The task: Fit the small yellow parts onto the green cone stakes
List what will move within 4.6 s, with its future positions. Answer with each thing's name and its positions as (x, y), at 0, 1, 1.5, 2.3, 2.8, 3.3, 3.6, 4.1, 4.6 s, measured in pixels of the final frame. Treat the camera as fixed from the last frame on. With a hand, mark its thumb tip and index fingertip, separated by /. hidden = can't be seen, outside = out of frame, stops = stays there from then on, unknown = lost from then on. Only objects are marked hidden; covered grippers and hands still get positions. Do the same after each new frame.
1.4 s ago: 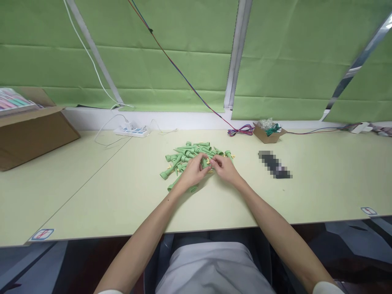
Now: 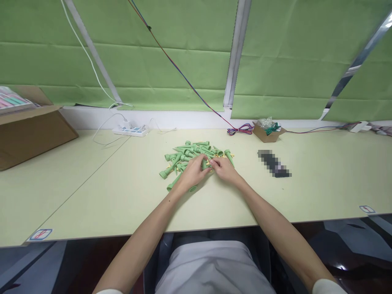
green cone stake: (205, 163) (209, 168) (227, 153) (237, 151) stops
left hand: (209, 168)/(209, 162) (214, 177)/(210, 165) (211, 170)/(208, 165) (211, 171)/(210, 173) (212, 171)/(211, 174) (211, 171)/(210, 174) (210, 170)/(210, 173) (211, 170)/(210, 173) (210, 167)/(209, 170)
right hand: (210, 161)/(216, 169) (209, 158)/(215, 165) (228, 145)/(230, 153) (237, 149)/(236, 150) (236, 147)/(238, 146) (216, 161)/(214, 162) (219, 167)/(214, 164) (218, 167)/(213, 165) (220, 165)/(215, 163)

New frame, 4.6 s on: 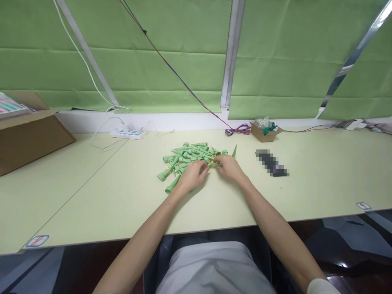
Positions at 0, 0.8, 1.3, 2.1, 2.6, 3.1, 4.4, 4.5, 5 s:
green cone stake: (213, 165) (210, 165) (206, 180) stops
left hand: (208, 168)/(207, 171) (213, 167)/(207, 165) (208, 177)/(204, 176) (209, 176)/(204, 180) (209, 172)/(203, 178) (202, 164)/(199, 170) (210, 162)/(210, 167) stops
right hand: (219, 166)/(213, 164) (208, 159)/(212, 157) (212, 160)/(212, 163) (214, 161)/(213, 164) (218, 161)/(217, 164) (217, 171)/(218, 170) (212, 166)/(213, 162) (211, 165)/(213, 161) (209, 161)/(214, 165)

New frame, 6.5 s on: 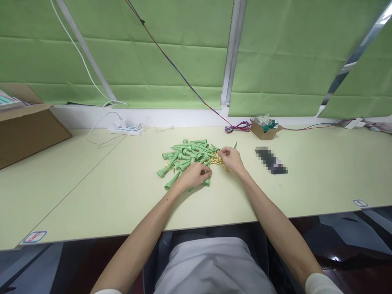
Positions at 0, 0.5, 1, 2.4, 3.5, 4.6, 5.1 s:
green cone stake: (207, 180) (209, 177) (200, 160) (203, 160) (206, 160) (209, 165) (207, 157)
small yellow part: (219, 153) (218, 153) (209, 158) (206, 159) (210, 158) hidden hidden
left hand: (210, 174)/(212, 177) (211, 171)/(213, 174) (198, 154)/(199, 152) (203, 157)/(206, 156) (204, 159)/(210, 157) (211, 158)/(207, 154) (207, 162)/(212, 153)
right hand: (218, 151)/(220, 157) (218, 152)/(220, 157) (209, 157)/(212, 161) (206, 159)/(209, 164) (207, 155)/(213, 161) (209, 152)/(213, 160) (209, 152)/(216, 160)

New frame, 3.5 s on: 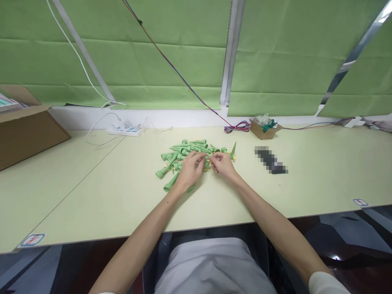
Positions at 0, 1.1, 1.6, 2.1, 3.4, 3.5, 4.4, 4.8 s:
left hand: (203, 160)/(209, 158) (210, 158)/(206, 154) (207, 163)/(212, 153) (206, 153)/(206, 164) (207, 164)/(212, 162) (207, 164)/(212, 161) (210, 155)/(208, 167) (213, 161)/(203, 168)
right hand: (206, 156)/(212, 162) (208, 153)/(212, 160) (208, 152)/(215, 160) (211, 149)/(214, 156) unknown

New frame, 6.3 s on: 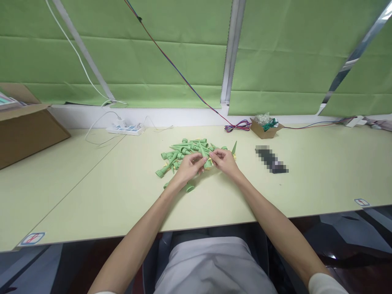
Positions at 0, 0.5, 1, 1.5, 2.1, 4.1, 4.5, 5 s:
left hand: (211, 158)/(203, 165) (210, 163)/(212, 162) (209, 153)/(207, 165) (212, 160)/(205, 167) (206, 161)/(209, 159) (208, 160)/(208, 153) (211, 154)/(210, 165) (214, 161)/(206, 168)

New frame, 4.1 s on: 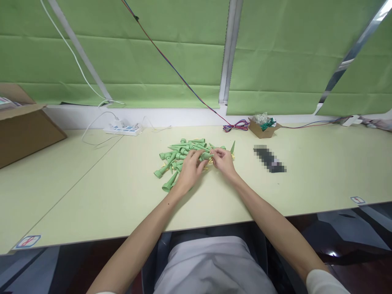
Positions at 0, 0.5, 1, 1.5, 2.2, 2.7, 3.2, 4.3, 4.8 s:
green cone stake: (206, 156) (209, 161) (211, 166) (208, 159) (207, 160) (208, 163) (209, 157) stops
left hand: (206, 161)/(206, 153) (209, 154)/(208, 165) (212, 161)/(204, 168) (206, 164)/(208, 164) (207, 155)/(206, 161) (208, 159)/(203, 167) (207, 162)/(211, 159) (208, 164)/(209, 163) (204, 160)/(203, 154)

